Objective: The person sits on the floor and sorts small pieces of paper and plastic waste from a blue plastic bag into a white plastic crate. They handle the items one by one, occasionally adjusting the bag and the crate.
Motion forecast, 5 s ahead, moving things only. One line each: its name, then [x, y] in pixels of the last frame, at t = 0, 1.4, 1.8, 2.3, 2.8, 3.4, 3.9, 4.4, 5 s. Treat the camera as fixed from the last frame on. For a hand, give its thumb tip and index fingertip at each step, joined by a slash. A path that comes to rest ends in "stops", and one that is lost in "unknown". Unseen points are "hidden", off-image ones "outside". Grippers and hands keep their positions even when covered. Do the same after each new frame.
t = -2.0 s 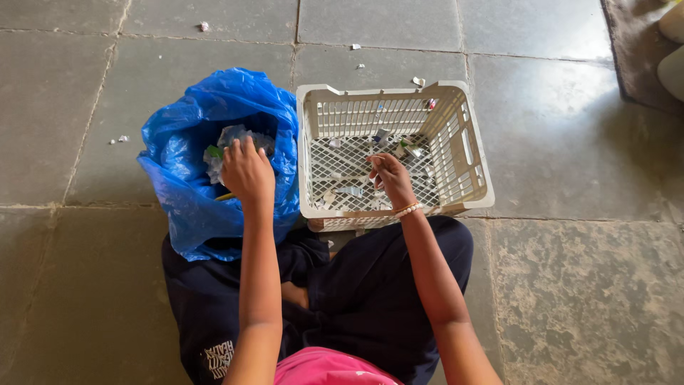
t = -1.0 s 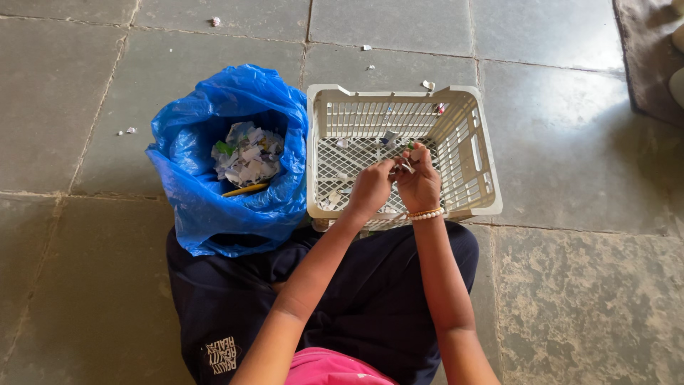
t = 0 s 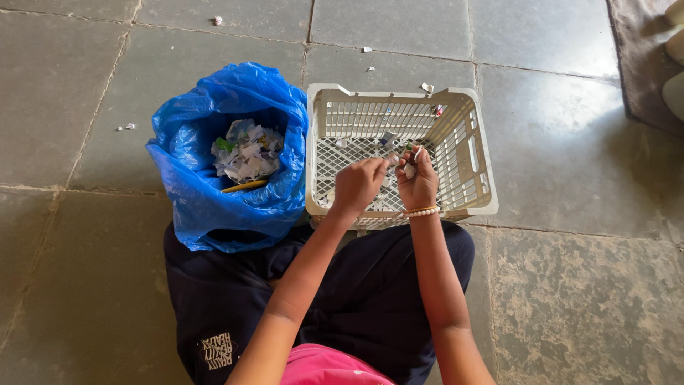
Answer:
white paper scrap: [392, 159] [370, 169] [255, 143] hidden hidden hidden hidden hidden hidden
bunch of green and white paper scraps: [407, 151] [407, 151] [407, 151] [407, 151] [407, 151] [407, 151] [407, 151] [407, 151] [388, 147]
left hand: [387, 164]/[383, 167] [348, 275]/[352, 258] [344, 264]/[342, 251] [343, 257]/[337, 255] [367, 285]/[370, 269] [358, 280]/[350, 276] [346, 275]/[342, 273] [354, 266]/[346, 272] [353, 264]/[343, 275]
right hand: [427, 151]/[416, 149] [372, 169]/[364, 163] [257, 145]/[270, 112] [326, 140]/[319, 131] [355, 228]/[352, 222] [394, 203]/[392, 194] [411, 132]/[410, 130] [387, 132]/[406, 131] [365, 152]/[388, 145]

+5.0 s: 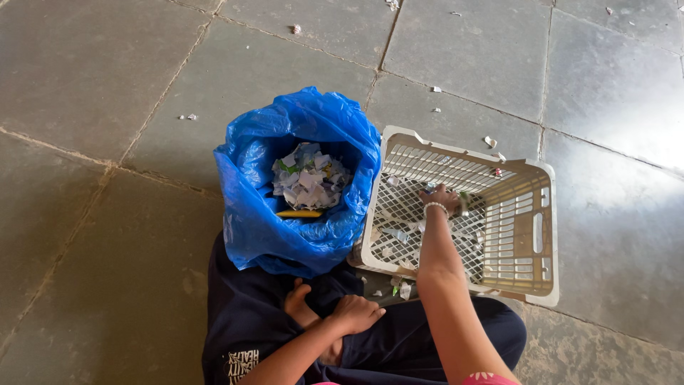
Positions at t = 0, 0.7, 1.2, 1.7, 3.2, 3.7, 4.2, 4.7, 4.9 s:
bunch of green and white paper scraps: [438, 192] [450, 197] [442, 196] [402, 173] hidden hidden hidden hidden hidden
bunch of white and pale blue paper scraps: hidden hidden [395, 238] [395, 238] [395, 238] [384, 251] [381, 246] [381, 266] [382, 259]
right hand: [415, 193]/[439, 190] [441, 191]/[458, 200] [443, 189]/[446, 192] [413, 184]/[407, 173] [433, 229]/[435, 221] [388, 241]/[385, 239] [385, 198]/[393, 179] [383, 268]/[368, 255] [398, 268]/[373, 271]

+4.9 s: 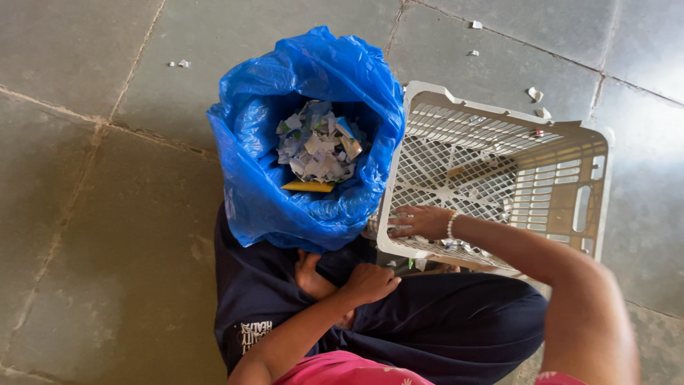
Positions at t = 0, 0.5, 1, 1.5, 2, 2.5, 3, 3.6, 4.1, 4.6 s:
bunch of white and pale blue paper scraps: [399, 221] [403, 205] [368, 123] [333, 104] hidden hidden hidden hidden hidden hidden
bunch of white paper scraps: hidden [436, 235] [436, 235] [436, 235] [436, 235] [436, 235] [436, 235] [411, 234] [405, 215] [394, 222]
left hand: [399, 280]/[386, 282] [401, 279]/[389, 279] [402, 278]/[389, 279] [402, 279]/[391, 278] [398, 270]/[393, 270] [393, 263]/[388, 250] [397, 266]/[388, 238] [400, 269]/[392, 238] [397, 270]/[397, 266] [429, 258]/[437, 252]
right hand: [417, 232]/[389, 234] [401, 213]/[399, 213] [376, 136]/[368, 128] [353, 118]/[338, 110] [488, 163]/[482, 160] [477, 163]/[490, 146] [455, 219]/[449, 201] [408, 234]/[413, 235] [404, 220]/[403, 208] [402, 232]/[389, 228]

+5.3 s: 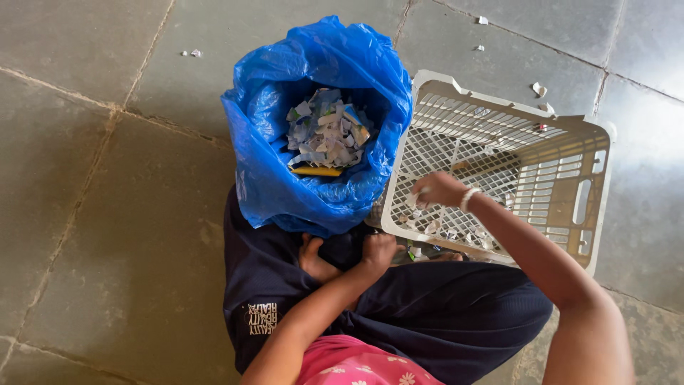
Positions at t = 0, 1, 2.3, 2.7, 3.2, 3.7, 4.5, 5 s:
small cream paper scrap: hidden hidden [405, 202] [405, 202] [405, 202] [405, 202] [404, 221] [427, 139]
left hand: [403, 249]/[388, 246] [386, 226]/[384, 223] [379, 282]/[391, 272] [374, 267]/[385, 251] [377, 265]/[384, 256] [377, 266]/[385, 258] [376, 267]/[381, 264] [377, 265]/[380, 266]
right hand: [417, 197]/[411, 195] [433, 132]/[429, 114] [409, 158]/[409, 136] [388, 156]/[383, 139] [413, 131]/[414, 127] [403, 128]/[394, 120] [412, 221]/[407, 223] [428, 140]/[426, 133]

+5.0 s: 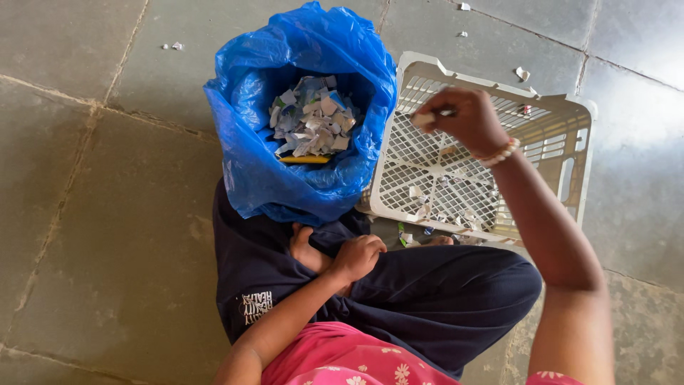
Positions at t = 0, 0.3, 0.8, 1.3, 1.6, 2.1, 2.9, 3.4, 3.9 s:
pinch of torn white paper scraps: [416, 192] [416, 192] [416, 192] [416, 192] [416, 192] [422, 192] [431, 192] [353, 103] hidden
right hand: [425, 119]/[423, 113] [338, 94]/[326, 87] [471, 122]/[467, 118] [452, 148]/[465, 133] [462, 156]/[466, 144] [415, 218]/[396, 191] [433, 192]/[424, 191] [371, 112]/[355, 91] [456, 137]/[450, 137]

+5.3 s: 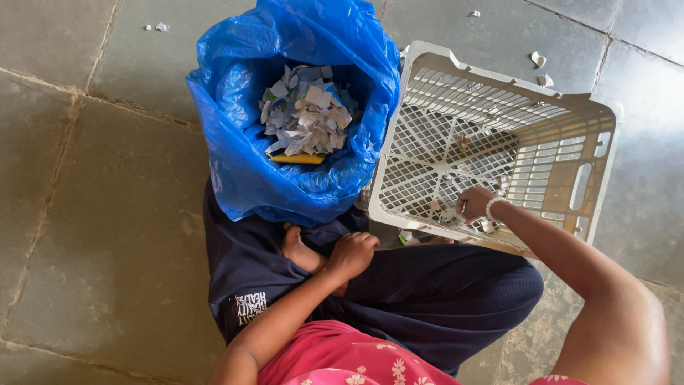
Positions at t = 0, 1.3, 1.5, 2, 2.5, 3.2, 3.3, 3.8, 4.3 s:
small crumpled paper bits: hidden [446, 206] [446, 206] [445, 205] [443, 171] [430, 185] [430, 190] [439, 147] hidden
right hand: [465, 218]/[459, 213] [417, 103]/[400, 98] [441, 110]/[436, 112] [440, 203]/[461, 212] [444, 176]/[451, 173] [440, 182]/[438, 190] [439, 189]/[436, 194] [436, 140]/[436, 139] [330, 90]/[305, 67]

